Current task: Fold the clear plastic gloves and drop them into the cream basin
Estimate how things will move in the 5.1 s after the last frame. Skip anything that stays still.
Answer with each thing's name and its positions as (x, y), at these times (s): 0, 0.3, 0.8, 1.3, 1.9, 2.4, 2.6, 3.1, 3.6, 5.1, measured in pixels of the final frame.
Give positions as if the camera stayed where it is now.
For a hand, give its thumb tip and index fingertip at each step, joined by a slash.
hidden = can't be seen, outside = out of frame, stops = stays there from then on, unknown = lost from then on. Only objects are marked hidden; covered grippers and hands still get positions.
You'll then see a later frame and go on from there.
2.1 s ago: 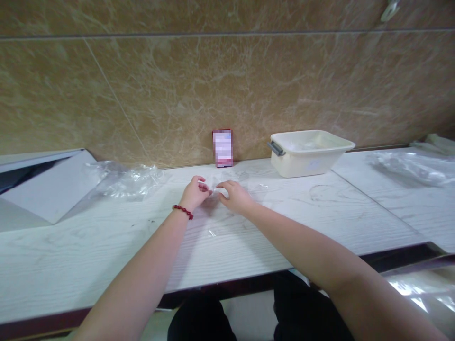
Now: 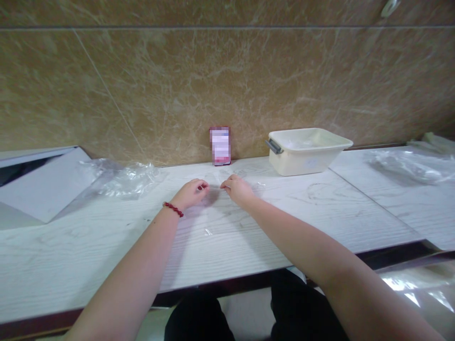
right hand: (226, 187)/(221, 188) (227, 188)/(221, 189) (228, 187)/(222, 188) (229, 188)/(223, 188) (228, 189)/(222, 184) (231, 191)/(224, 190) (229, 192)/(220, 187) (231, 194)/(221, 190) (234, 194)/(221, 189) (223, 195)/(224, 184)

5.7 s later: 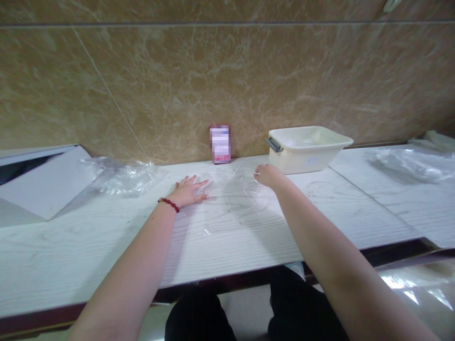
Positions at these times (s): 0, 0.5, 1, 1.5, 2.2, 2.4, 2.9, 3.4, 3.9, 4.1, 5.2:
right hand: (255, 175)/(257, 172) (259, 184)/(262, 180) (258, 183)/(262, 182) (264, 181)/(262, 181) (262, 177)/(260, 175) (259, 177)/(257, 178) (250, 181)/(248, 183) (244, 183)/(245, 184) (244, 180)/(241, 183) (249, 183)/(244, 183) (254, 200)/(247, 190)

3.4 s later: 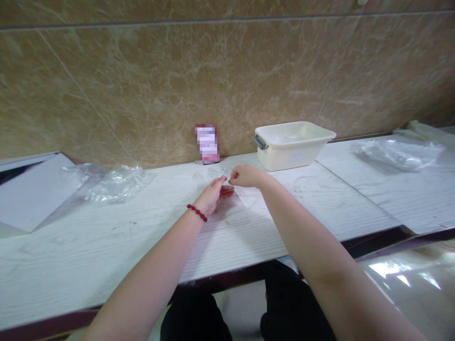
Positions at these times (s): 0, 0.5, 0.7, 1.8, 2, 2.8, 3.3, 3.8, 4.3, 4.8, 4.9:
left hand: (225, 177)/(229, 179) (227, 183)/(227, 179) (226, 189)/(229, 184) (222, 192)/(225, 187) (222, 193)/(224, 187) (221, 193)/(224, 189) (220, 194)/(224, 191) (219, 193)/(223, 189) (217, 192)/(221, 186) (236, 206)/(237, 195) (235, 205)/(236, 194)
right hand: (230, 183)/(232, 183) (230, 179)/(228, 182) (235, 182)/(231, 182) (241, 199)/(234, 189) (241, 199)/(235, 189) (234, 199)/(230, 189) (237, 202)/(229, 188) (237, 201)/(230, 189) (240, 202)/(231, 188) stops

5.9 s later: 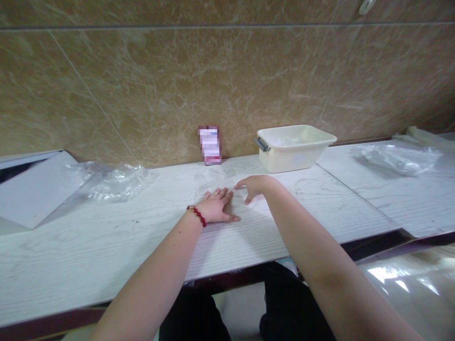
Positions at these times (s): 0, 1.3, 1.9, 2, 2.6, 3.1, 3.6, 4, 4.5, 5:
clear plastic glove: (223, 198) (222, 199) (221, 199) (221, 199) (220, 202) (219, 203) (219, 205) (214, 216) (216, 225) (217, 224)
right hand: (248, 206)/(235, 188) (250, 206)/(236, 188) (251, 232)/(242, 220) (251, 232)/(244, 222) (251, 226)/(251, 226) (254, 218)/(249, 218) (251, 226)/(243, 203) (246, 232)/(229, 222) (245, 242)/(231, 236) (245, 242)/(231, 235)

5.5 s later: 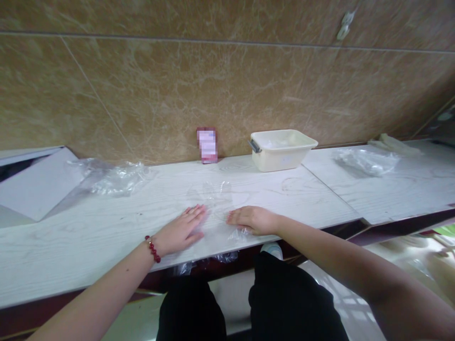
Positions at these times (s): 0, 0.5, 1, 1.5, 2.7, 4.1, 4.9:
clear plastic glove: (215, 215) (213, 215) (214, 214) (216, 213) (213, 218) (216, 203) (215, 204)
left hand: (203, 236)/(208, 213) (193, 216)/(202, 204) (196, 218)/(208, 207) (202, 217)/(214, 205) (195, 244)/(206, 225) (197, 204)/(189, 198) (199, 212)/(192, 202)
right hand: (239, 230)/(226, 225) (239, 229)/(226, 225) (238, 229)/(226, 225) (238, 229)/(227, 225) (240, 228)/(227, 227) (231, 195)/(232, 192) (230, 193)/(235, 184)

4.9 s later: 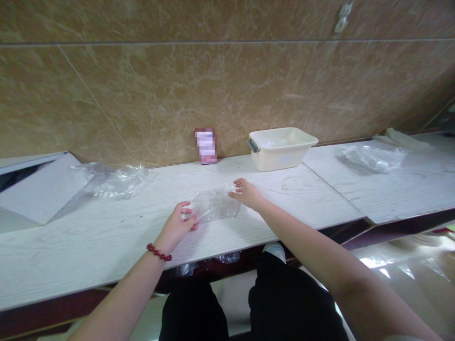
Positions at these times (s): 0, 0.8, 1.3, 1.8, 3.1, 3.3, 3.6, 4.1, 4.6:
left hand: (198, 214)/(190, 204) (198, 219)/(193, 205) (191, 203)/(186, 196) (194, 203)/(189, 195) (207, 212)/(203, 198) (218, 208)/(218, 198) (211, 209)/(206, 198) (211, 209)/(201, 198) (215, 211)/(202, 196)
right hand: (229, 194)/(234, 185) (234, 218)/(232, 208) (238, 189)/(237, 187) (235, 191)/(233, 188) (215, 207)/(221, 193) (218, 206)/(220, 193) (219, 205)/(222, 193) (237, 222)/(234, 218) (237, 219)/(238, 224)

